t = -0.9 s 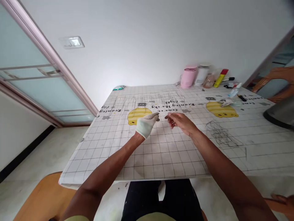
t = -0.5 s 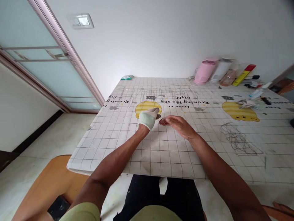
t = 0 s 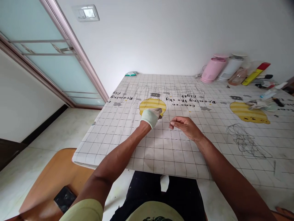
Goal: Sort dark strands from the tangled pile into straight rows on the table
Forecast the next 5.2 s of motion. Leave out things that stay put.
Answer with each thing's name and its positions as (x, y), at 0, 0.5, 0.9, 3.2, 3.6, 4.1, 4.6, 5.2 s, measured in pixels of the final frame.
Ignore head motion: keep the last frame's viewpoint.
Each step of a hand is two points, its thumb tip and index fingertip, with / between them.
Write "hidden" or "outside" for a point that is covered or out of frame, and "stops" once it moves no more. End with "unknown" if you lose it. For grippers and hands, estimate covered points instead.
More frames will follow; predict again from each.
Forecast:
thin dark wire strand: (166, 119) (171, 116) (168, 117) (175, 117) (172, 118) (171, 118) (170, 120) (169, 117)
left hand: (162, 111)/(162, 115) (164, 109)/(164, 114) (167, 111)/(167, 119) (163, 125)/(169, 124) (171, 119)/(173, 122) (165, 113)/(168, 115) (166, 115)/(168, 116) (162, 110)/(164, 113)
right hand: (171, 122)/(171, 126) (177, 116)/(176, 119) (169, 119)/(170, 122) (179, 116)/(183, 125) (172, 120)/(176, 127) (176, 120)/(173, 124) (173, 123)/(171, 128) (177, 122)/(174, 123)

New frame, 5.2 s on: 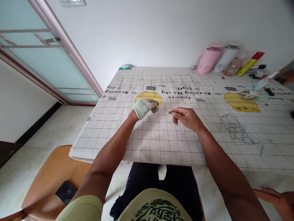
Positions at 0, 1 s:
left hand: (157, 103)/(159, 106) (161, 114)/(165, 114)
right hand: (172, 113)/(169, 115) (163, 113)/(163, 113)

